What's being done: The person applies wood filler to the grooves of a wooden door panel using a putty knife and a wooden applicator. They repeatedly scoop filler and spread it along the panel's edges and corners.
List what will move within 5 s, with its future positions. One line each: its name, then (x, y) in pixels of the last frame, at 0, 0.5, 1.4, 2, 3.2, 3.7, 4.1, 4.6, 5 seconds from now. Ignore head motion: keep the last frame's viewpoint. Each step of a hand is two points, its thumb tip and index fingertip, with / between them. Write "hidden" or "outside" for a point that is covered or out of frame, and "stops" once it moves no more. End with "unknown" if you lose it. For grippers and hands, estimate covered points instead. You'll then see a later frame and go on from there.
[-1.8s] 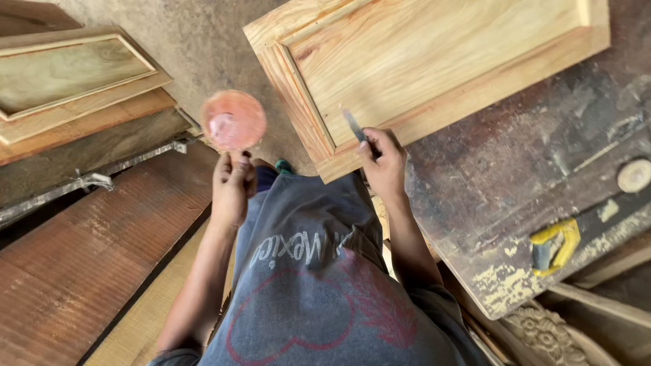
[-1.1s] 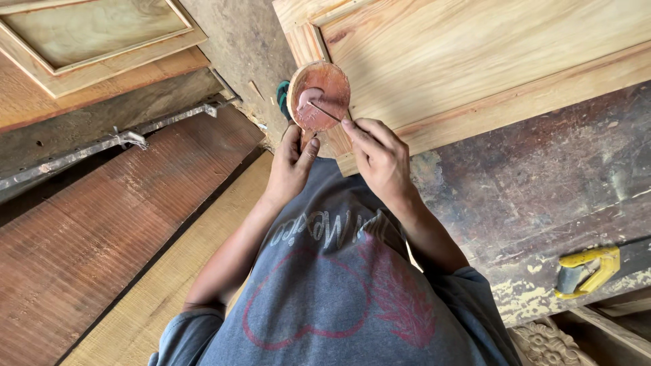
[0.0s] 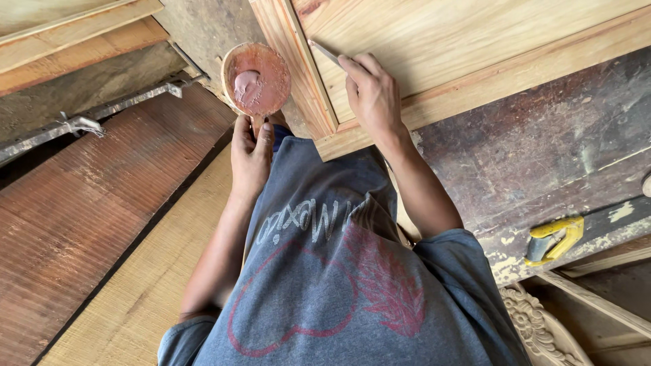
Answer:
round wooden paddle with pink filler: (255, 80) (257, 78) (255, 75) (254, 74) (251, 77) (259, 59) (250, 51) (245, 65) (238, 78)
black-handled putty knife: (336, 59) (342, 59) (338, 81) hidden hidden (346, 89) (350, 89) (337, 68) (326, 54)
left hand: (268, 124)/(263, 111) (269, 121)/(261, 103) (265, 117)/(260, 103) (266, 114)/(262, 105) (262, 115)/(259, 107) (267, 107)/(261, 91) (265, 93)/(266, 96) (260, 106)/(260, 104) (255, 115)/(255, 115)
right hand: (350, 74)/(345, 56) (351, 68)/(345, 59) (350, 93)/(346, 91) (342, 70)/(343, 67) (344, 57)/(347, 69) (361, 118)/(351, 107) (353, 98)/(354, 78) (347, 95)/(345, 69) (339, 72)/(334, 52)

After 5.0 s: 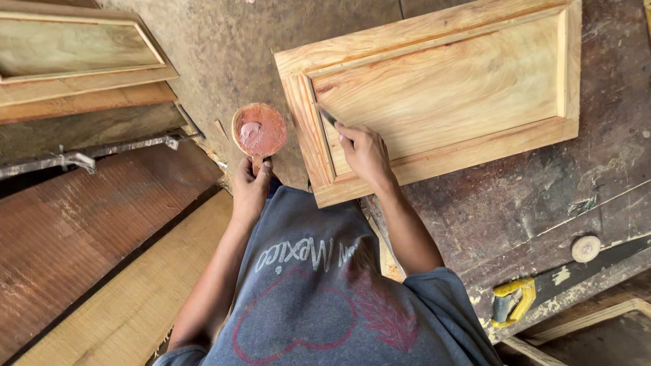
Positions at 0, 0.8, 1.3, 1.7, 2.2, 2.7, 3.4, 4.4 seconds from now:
round wooden paddle with pink filler: (258, 131) (276, 127) (268, 127) (268, 124) (278, 122) (287, 124) (282, 130) (289, 123)
black-handled putty knife: (334, 122) (350, 164) (341, 92) (352, 139) (342, 110) (346, 154) (343, 160) (345, 176)
left hand: (267, 162)/(266, 163) (282, 159)/(279, 158) (275, 159)/(274, 157) (275, 157)/(272, 152) (283, 155)/(280, 154) (288, 158)/(285, 157) (285, 162)/(282, 160) (292, 157)/(288, 157)
right hand: (343, 135)/(340, 121) (368, 167)/(350, 155) (354, 96)/(345, 85) (368, 135)/(350, 131) (356, 106)/(342, 104) (354, 170)/(351, 157) (351, 173)/(349, 167) (353, 187)/(350, 186)

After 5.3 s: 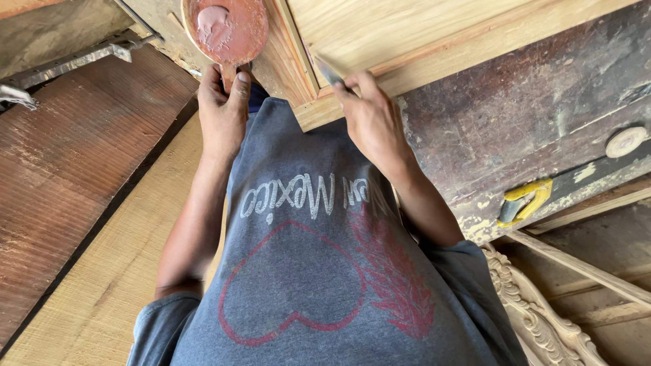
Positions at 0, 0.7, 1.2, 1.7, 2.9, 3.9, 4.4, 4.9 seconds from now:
round wooden paddle with pink filler: (227, 24) (215, 33) (224, 33) (211, 39) (232, 36) outside outside hidden
black-handled putty knife: (335, 79) (307, 9) (345, 57) (334, 6) (390, 82) outside outside outside
left hand: (244, 74)/(240, 71) (237, 83)/(233, 78) (244, 79)/(240, 73) (234, 85)/(229, 76) (256, 79)/(250, 74) outside outside unknown
right hand: (342, 98)/(340, 90) (325, 24)/(316, 15) (364, 64)/(338, 47) (350, 14)/(338, 5) (393, 92)/(398, 77) (136, 4)/outside outside outside

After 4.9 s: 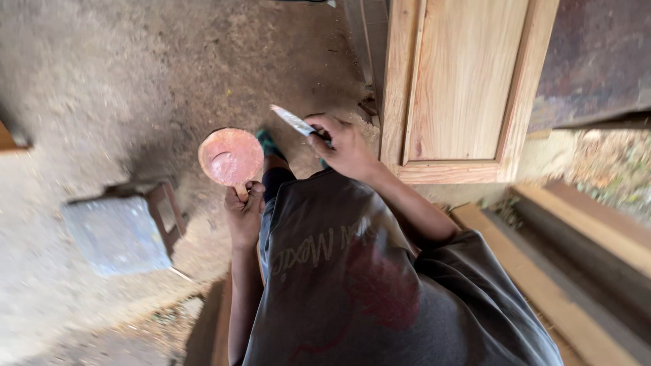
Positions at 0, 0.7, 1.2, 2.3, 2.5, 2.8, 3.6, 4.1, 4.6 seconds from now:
round wooden paddle with pink filler: (231, 158) outside (474, 39) (456, 88) stops
black-handled putty knife: (304, 127) (393, 110) (436, 183) (479, 155) (479, 153) (477, 153) (466, 154) (478, 153) (471, 154)
left hand: (259, 184)/(253, 183) (320, 24)/(313, 20) (447, 55)/(443, 47) (453, 70)/(457, 65) stops
right hand: (313, 138)/(307, 123) (390, 119)/(401, 112) (433, 186)/(439, 184) (462, 143)/(474, 152) (463, 142)/(475, 152) (464, 142)/(472, 153) (455, 144)/(464, 154) (467, 144)/(472, 154) (456, 149)/(465, 157)

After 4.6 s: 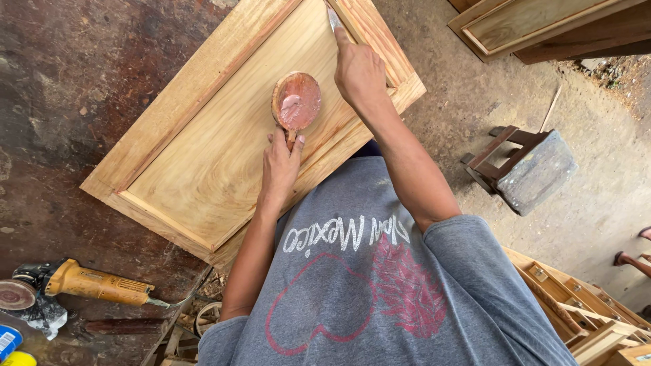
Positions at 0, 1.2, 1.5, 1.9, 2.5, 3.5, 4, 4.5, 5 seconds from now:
round wooden paddle with pink filler: (296, 102) (261, 118) (244, 137) stops
black-handled putty knife: (337, 24) (324, 139) (368, 130) (339, 139) (295, 33) (306, 30) (298, 24) (311, 36) (316, 43)
left hand: (301, 136)/(289, 131) (273, 158)/(267, 157) (248, 172)/(239, 176) (335, 152)/(335, 145) (289, 50)/(288, 31) (293, 43)/(296, 28) (293, 38)/(292, 22) (304, 51)/(303, 37) (306, 57)/(305, 44)
right hand: (348, 52)/(343, 26) (345, 151)/(328, 138) (370, 148)/(376, 123) (345, 159)/(355, 127) (427, 128)/(445, 96) (434, 126)/(446, 98) (438, 126)/(452, 98) stops

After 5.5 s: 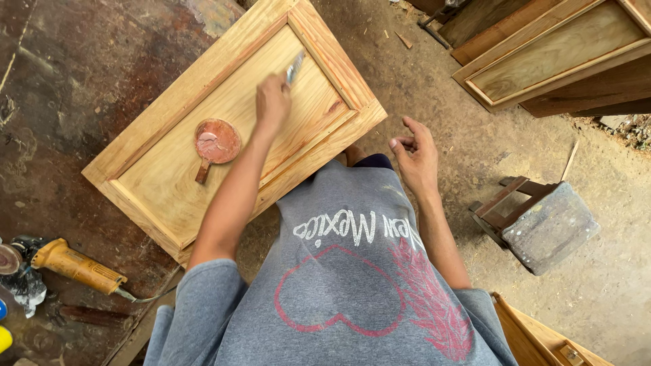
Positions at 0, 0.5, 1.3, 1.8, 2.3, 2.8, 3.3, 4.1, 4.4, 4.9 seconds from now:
round wooden paddle with pink filler: (217, 142) (217, 142) (217, 142) (217, 142) (221, 130) (307, 92) (293, 39) (381, 140) (393, 139) (360, 204)
black-handled putty knife: (292, 71) (325, 122) (286, 151) (375, 134) (489, 104) (555, 34) outside outside outside outside
large light wooden door panel: (237, 132) (237, 132) (237, 132) (237, 132) (237, 132) (237, 132) (237, 132) (252, 127) (244, 128) (242, 114)
left hand: (287, 84)/(288, 78) (327, 133)/(325, 128) (194, 169)/(235, 137) (209, 170)/(185, 161) (225, 155)/(220, 154) (334, 110)/(330, 112) (332, 45)/(334, 54) (375, 112)/(383, 117) (387, 108)/(395, 114) (361, 171)/(365, 180)
right hand: (391, 143)/(404, 119) (353, 150)/(358, 125) (269, 172)/(275, 155) (359, 143)/(361, 135) (478, 126)/(483, 111) (555, 48)/(558, 28) outside outside outside outside

